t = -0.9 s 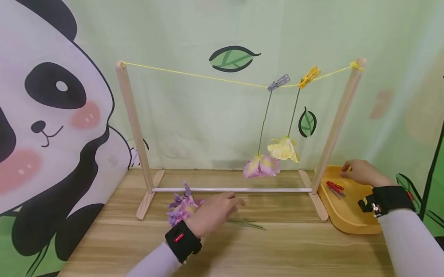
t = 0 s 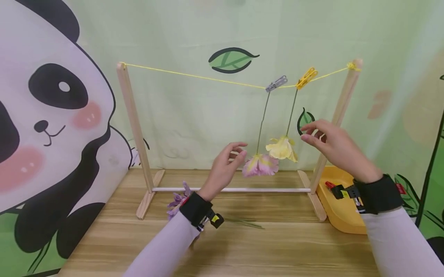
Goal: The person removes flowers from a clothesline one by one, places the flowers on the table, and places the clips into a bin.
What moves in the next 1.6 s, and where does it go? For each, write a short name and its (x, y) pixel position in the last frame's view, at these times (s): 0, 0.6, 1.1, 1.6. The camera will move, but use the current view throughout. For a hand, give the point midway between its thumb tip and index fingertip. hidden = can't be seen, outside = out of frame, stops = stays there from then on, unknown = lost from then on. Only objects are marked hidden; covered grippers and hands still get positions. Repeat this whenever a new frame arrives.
left hand: (242, 148) (249, 126) (254, 121) (259, 124)
right hand: (293, 135) (279, 97) (271, 85) (270, 86)

